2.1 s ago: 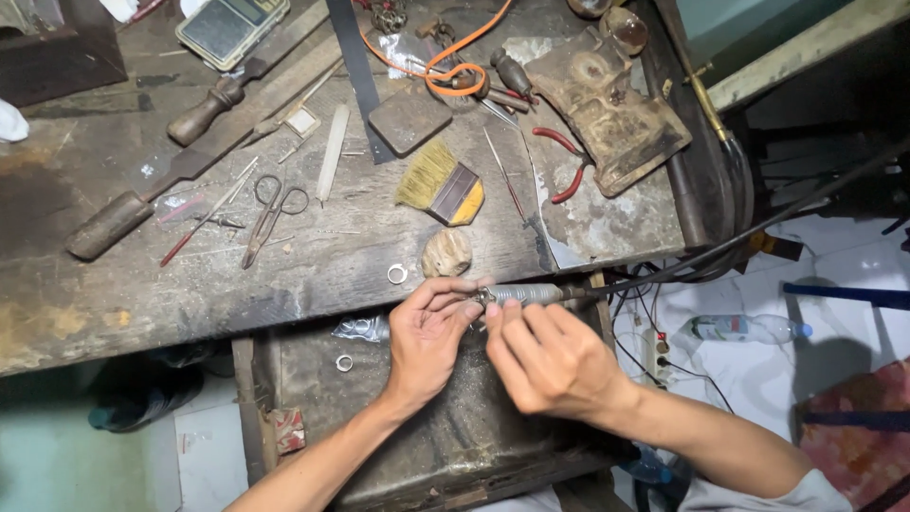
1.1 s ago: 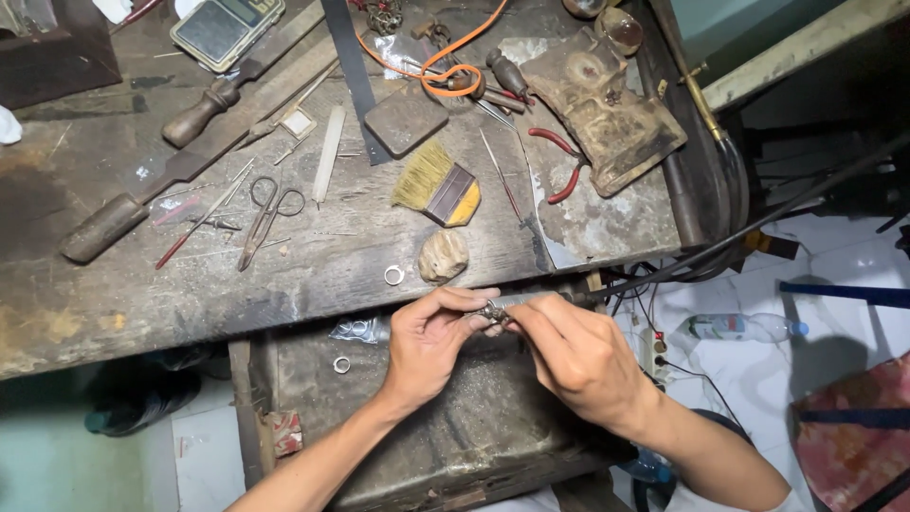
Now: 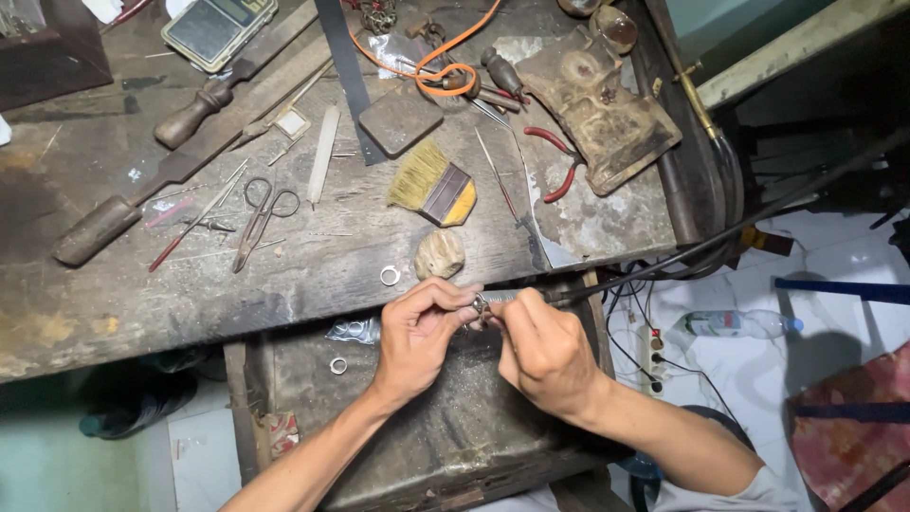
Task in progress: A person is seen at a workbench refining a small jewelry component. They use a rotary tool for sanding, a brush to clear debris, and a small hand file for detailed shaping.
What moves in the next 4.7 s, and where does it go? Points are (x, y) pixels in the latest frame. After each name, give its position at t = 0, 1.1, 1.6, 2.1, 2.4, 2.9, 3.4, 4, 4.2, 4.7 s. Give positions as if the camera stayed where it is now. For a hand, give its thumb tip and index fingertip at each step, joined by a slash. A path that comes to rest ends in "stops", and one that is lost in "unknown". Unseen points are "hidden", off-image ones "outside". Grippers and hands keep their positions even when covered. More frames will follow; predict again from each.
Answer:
silver rotary tool handpiece: (512, 300) (505, 299) (571, 338) (530, 198) (483, 176) (499, 182) (549, 215) (537, 220) stops
small metal chuck key: (483, 309) (488, 170) (488, 170) (488, 170) (488, 170) (488, 170) hidden hidden hidden hidden
white wax stick: (323, 154) (323, 154) (323, 154) (329, 147) (399, 161) (378, 160) (344, 159) stops
silver ring: (390, 274) (390, 274) (390, 274) (390, 274) (390, 274) (390, 274) (390, 274) (437, 228) (450, 224) (450, 230)
left hand: (473, 311)/(466, 314) (458, 306)/(449, 312) (450, 341)/(444, 349) (336, 185)/(319, 167) (396, 210)/(391, 195) (378, 208)/(370, 190) (423, 182)/(434, 180) (436, 224)/(441, 209) (447, 216)/(456, 209) (441, 226)/(452, 219)
right hand: (507, 309)/(506, 324) (531, 296)/(542, 337) (565, 340)/(579, 328) (518, 193)/(547, 176) (468, 176)/(494, 161) (484, 182)/(510, 164) (548, 214)/(576, 203) (531, 217)/(555, 203) (528, 225)/(554, 206) (518, 226)/(550, 215)

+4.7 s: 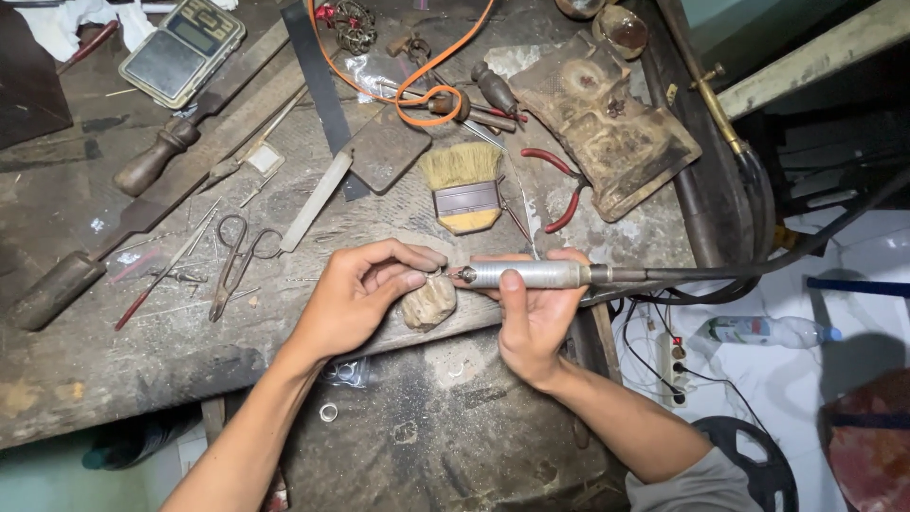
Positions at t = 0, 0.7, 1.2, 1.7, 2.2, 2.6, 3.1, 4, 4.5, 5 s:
left hand: (422, 275)/(434, 266) (428, 278)/(435, 266) (427, 279)/(434, 267) (428, 279)/(435, 271) (428, 280)/(435, 272) (427, 280)/(432, 275) (427, 279)/(432, 276) (423, 277)/(431, 270) (422, 278)/(430, 273) (424, 276)/(431, 243)
right hand: (508, 275)/(545, 261) (498, 283)/(539, 272) (493, 284)/(536, 275) (486, 283)/(532, 276) (500, 281)/(542, 274) (505, 279)/(545, 269) (500, 281)/(538, 269) (488, 280)/(528, 268) (487, 279)/(519, 264) (505, 282)/(536, 269)

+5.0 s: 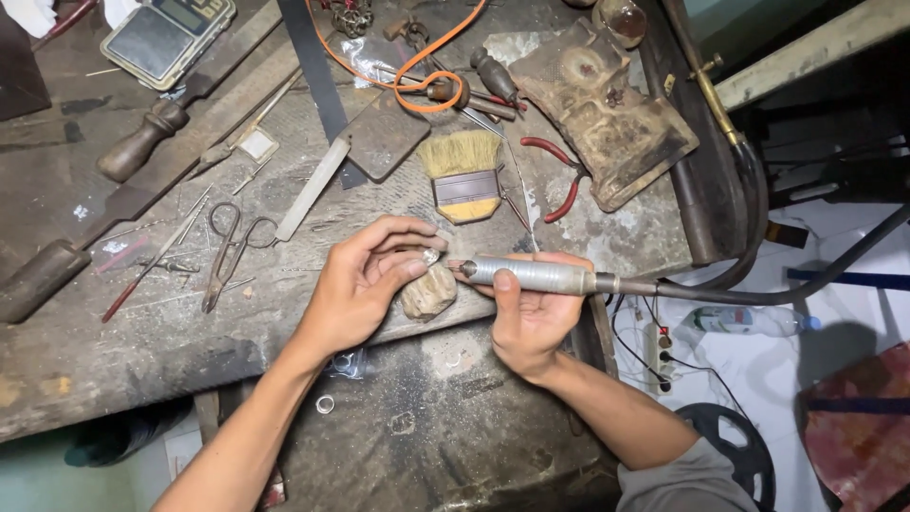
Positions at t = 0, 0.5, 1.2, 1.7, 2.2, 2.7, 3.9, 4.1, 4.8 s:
left hand: (428, 264)/(435, 230) (432, 261)/(442, 250) (427, 269)/(435, 256) stops
right hand: (510, 270)/(541, 256) (506, 273)/(537, 257) (511, 273)/(539, 258) (501, 270)/(534, 256) (491, 270)/(525, 253) (487, 272)/(519, 256) (484, 271)/(515, 256) (483, 272)/(515, 258) (492, 271)/(525, 258)

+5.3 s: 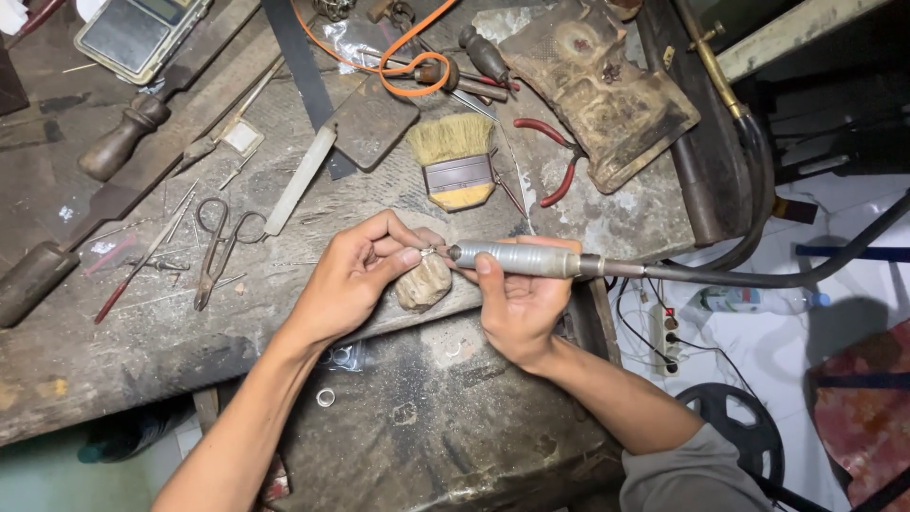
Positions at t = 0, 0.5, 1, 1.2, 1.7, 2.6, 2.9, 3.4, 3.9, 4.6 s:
silver rotary tool handpiece: (515, 259) (511, 258) (511, 257) (511, 258) (511, 258) (509, 256) (509, 256) (512, 262) (541, 264) (518, 257)
left hand: (417, 253)/(427, 246) (422, 254)/(429, 246) (421, 254)/(429, 245) (421, 255)/(429, 247) (422, 255)/(429, 249) (422, 255)/(427, 249) (422, 256)/(425, 250) (417, 255)/(425, 248) (416, 253)/(429, 245) (408, 256)/(400, 216)
right hand: (481, 256)/(516, 241) (480, 259)/(510, 237) (477, 261)/(511, 241) (474, 261)/(509, 244) (476, 261)/(511, 243) (476, 260)/(509, 245) (473, 260)/(504, 245) (481, 262)/(517, 246) (501, 259)/(546, 243) (499, 258)/(544, 244)

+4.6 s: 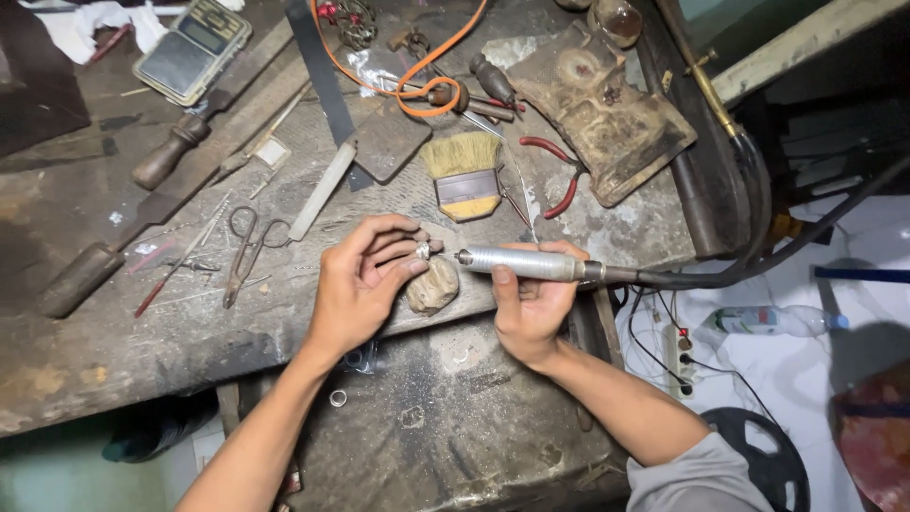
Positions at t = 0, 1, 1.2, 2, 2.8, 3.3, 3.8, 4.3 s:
silver rotary tool handpiece: (520, 263) (524, 249) (523, 247) (525, 239) (533, 259) (543, 257) stops
silver ring: (424, 250) (430, 255) (428, 260) (425, 271) (428, 356) (451, 379) (444, 372) (415, 310)
left hand: (418, 260)/(411, 223) (433, 258)/(435, 247) (429, 266)/(433, 253) (436, 281)/(419, 279) (439, 367)/(436, 349) (440, 385)/(455, 373) (437, 379)/(448, 359) (425, 325)/(425, 294)
right hand: (503, 264)/(545, 251) (510, 254)/(540, 238) (509, 253)/(537, 234) (525, 259)/(528, 251) (511, 259)/(513, 206) (538, 118)/(493, 89) (509, 98)/(494, 106) (589, 284)/(577, 270)

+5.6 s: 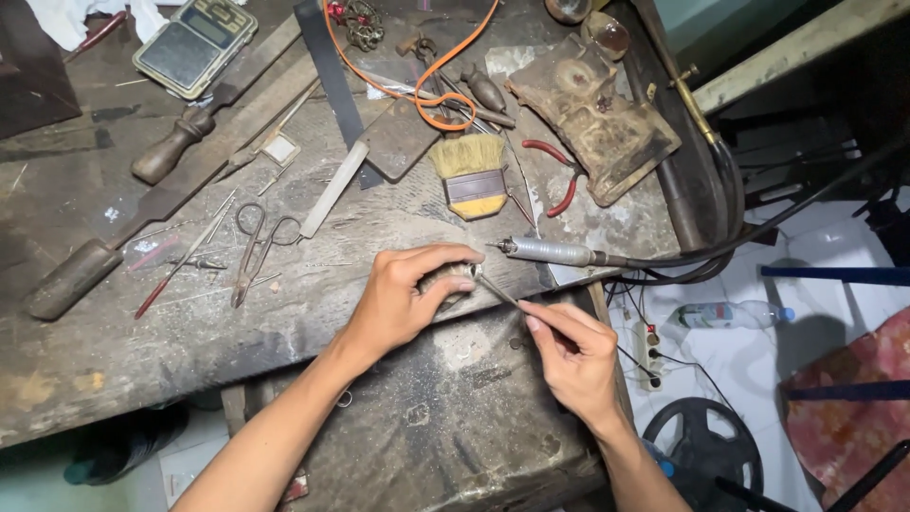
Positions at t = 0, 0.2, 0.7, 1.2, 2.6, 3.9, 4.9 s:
small thin hand file: (512, 300) (512, 303) (512, 304) (515, 301) (518, 304) (540, 302) (512, 307)
left hand: (474, 280)/(479, 260) (474, 280)/(481, 262) (475, 279)/(480, 261) (478, 280)/(479, 261) (477, 279)/(481, 262) (472, 275)/(483, 257) (469, 271)/(462, 272)
right hand: (530, 315)/(516, 307) (534, 316)/(517, 306) (526, 318)/(511, 308) (531, 314)/(513, 308) (530, 320)/(513, 310) (555, 316)/(540, 304) (526, 315)/(507, 307)

